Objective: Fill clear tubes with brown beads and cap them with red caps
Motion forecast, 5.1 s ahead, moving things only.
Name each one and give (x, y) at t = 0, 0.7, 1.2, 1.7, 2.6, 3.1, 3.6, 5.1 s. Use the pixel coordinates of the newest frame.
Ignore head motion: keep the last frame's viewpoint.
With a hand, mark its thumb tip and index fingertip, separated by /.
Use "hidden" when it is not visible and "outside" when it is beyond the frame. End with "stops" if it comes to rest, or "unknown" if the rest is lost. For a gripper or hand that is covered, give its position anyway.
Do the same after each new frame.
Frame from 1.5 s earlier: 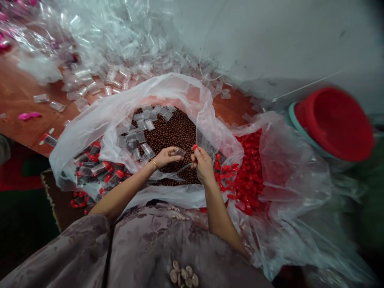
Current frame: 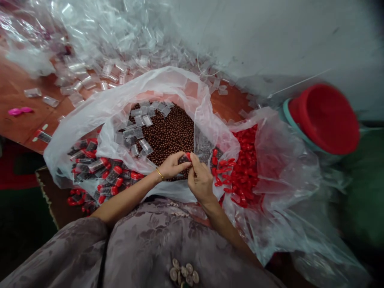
clear plastic tube: (183, 160) (184, 176) (174, 180) (99, 162) hidden hidden hidden hidden
red cap: (188, 156) (191, 176) (180, 180) (106, 161) hidden hidden hidden hidden
clear plastic tube: hidden hidden hidden hidden (170, 110) (168, 137) (164, 154) (181, 154)
red cap: hidden hidden hidden (211, 154) (209, 157) (206, 161) (189, 142) (195, 152)
left hand: (192, 164)/(186, 164) (186, 184)/(184, 182) (173, 185)/(172, 182) (108, 163)/(102, 156) (171, 117)/(172, 109) (168, 140)/(169, 136) (167, 153)/(165, 158) (182, 157)/(180, 153)
right hand: (193, 168)/(190, 152) (199, 152)/(184, 146) (190, 155)/(173, 152) (210, 161)/(214, 161) (207, 163)/(209, 163) (208, 166)/(210, 166) (191, 148)/(190, 145) (193, 154)/(191, 153)

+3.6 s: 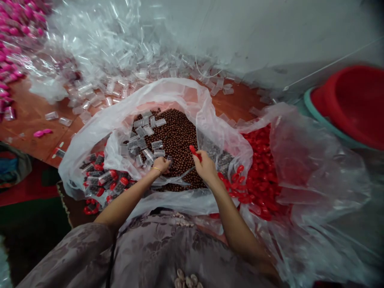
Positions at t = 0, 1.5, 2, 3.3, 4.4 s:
clear plastic tube: (169, 162) (183, 163) (184, 168) (190, 188) hidden
red cap: (193, 150) (198, 161) (193, 162) (196, 189) hidden
left hand: (171, 162)/(170, 167) (184, 167)/(183, 162) (184, 172)/(186, 165) (191, 196)/(191, 191) (156, 153)/(163, 150)
right hand: (195, 155)/(195, 152) (196, 163)/(195, 162) (194, 163)/(191, 162) (203, 162)/(185, 158) (210, 172)/(214, 168)

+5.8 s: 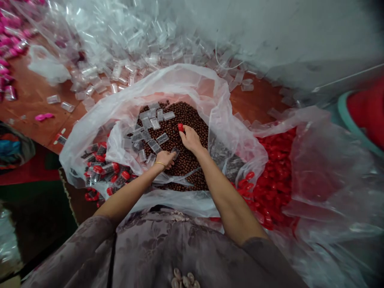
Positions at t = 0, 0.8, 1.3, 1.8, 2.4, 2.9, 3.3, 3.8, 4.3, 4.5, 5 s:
clear plastic tube: (175, 152) (189, 156) (193, 165) (196, 173) (199, 178) (198, 179) (199, 183) (191, 195) (186, 188) (188, 192) (145, 180)
red cap: (181, 127) (205, 149) (199, 160) (206, 173) (211, 178) (207, 180) (205, 183) (199, 198) (191, 188) (194, 194) (189, 206)
left hand: (176, 153)/(175, 160) (188, 161)/(190, 155) (194, 171)/(197, 165) (199, 180)/(201, 174) (206, 188)/(207, 179) (203, 188)/(202, 180) (204, 191)/(198, 182) (193, 201)/(194, 193) (189, 191)/(188, 187) (190, 195)/(189, 190) (186, 203)/(186, 200)
right hand: (181, 132)/(181, 129) (206, 156)/(201, 150) (203, 169)/(201, 153) (209, 183)/(207, 166) (212, 191)/(208, 172) (211, 190)/(207, 171) (215, 187)/(203, 177) (203, 173)/(190, 161) (212, 171)/(189, 165) (204, 171)/(185, 166) (197, 184)/(185, 167)

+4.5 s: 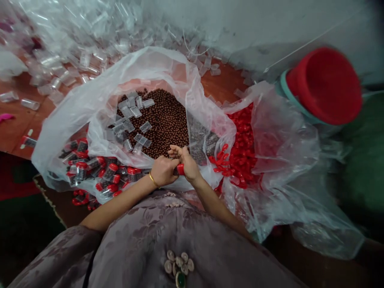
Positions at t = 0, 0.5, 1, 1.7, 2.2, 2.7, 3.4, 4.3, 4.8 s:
clear plastic tube: (175, 170) (133, 167) (93, 165) hidden hidden hidden hidden hidden hidden
red cap: (181, 169) (177, 179) (85, 165) hidden hidden hidden hidden hidden hidden
clear plastic tube: hidden hidden hidden (142, 139) (156, 153) (154, 149) (167, 141) (173, 146) (173, 147)
red cap: hidden hidden hidden (183, 146) (170, 140) (185, 129) hidden (183, 138) (180, 143)
clear plastic tube: hidden hidden hidden (150, 139) (160, 149) (179, 122) stops
left hand: (177, 172)/(176, 168) (175, 178)/(174, 176) (99, 168)/(88, 166) (144, 140)/(145, 139) (157, 152)/(158, 153) (158, 148)/(155, 150) (168, 146)/(169, 139) (174, 149)/(174, 148) (177, 150)/(177, 150)
right hand: (186, 146)/(169, 147) (180, 156)/(169, 146) (224, 152)/(219, 148) (176, 146)/(178, 152) (165, 142)/(166, 146) (177, 130)/(178, 132) unknown

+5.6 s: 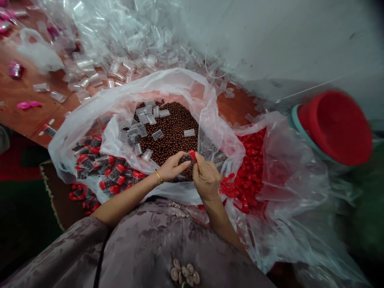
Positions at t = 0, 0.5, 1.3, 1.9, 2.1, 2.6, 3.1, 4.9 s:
clear plastic tube: (185, 159) (191, 163) (186, 181) (158, 172) (99, 168) hidden hidden hidden
red cap: (193, 155) (198, 162) (193, 180) (164, 170) (102, 163) hidden hidden hidden
clear plastic tube: hidden hidden hidden hidden hidden (140, 138) (165, 144) (181, 159)
red cap: hidden hidden hidden hidden (220, 176) (218, 168) (195, 162) (188, 156)
left hand: (192, 162)/(191, 160) (198, 168)/(195, 167) (189, 187)/(186, 184) (164, 178)/(162, 174) (112, 170)/(106, 167) (143, 143)/(142, 138) (166, 144)/(165, 149) (184, 165)/(185, 159)
right hand: (198, 164)/(194, 151) (203, 170)/(197, 157) (203, 156)/(189, 152) (203, 160)/(194, 157) (216, 173)/(218, 170) (213, 169)/(214, 166) (193, 164)/(193, 161) (191, 160)/(185, 152)

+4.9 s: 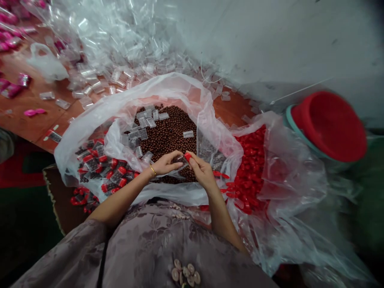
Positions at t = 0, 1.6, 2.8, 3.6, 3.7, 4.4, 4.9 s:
clear plastic tube: (188, 134) (188, 134) (167, 152) (182, 151) (184, 154) (187, 164) (186, 161)
clear plastic tube: (181, 160) (102, 164) hidden hidden hidden hidden hidden
red cap: (188, 157) (108, 160) hidden hidden hidden hidden hidden
red cap: hidden (216, 173) (186, 139) (190, 150) (190, 150) (194, 160) (194, 156)
left hand: (184, 165)/(185, 160) (113, 166)/(106, 161) (167, 156)/(165, 157) (184, 157)/(185, 153) (185, 158)/(187, 153) (193, 169)/(191, 165) (189, 167)/(188, 162)
right hand: (190, 160)/(185, 153) (218, 174)/(219, 171) (184, 140)/(184, 139) (192, 153)/(189, 148) (191, 155)/(188, 148) (195, 163)/(189, 156) (197, 160)/(192, 152)

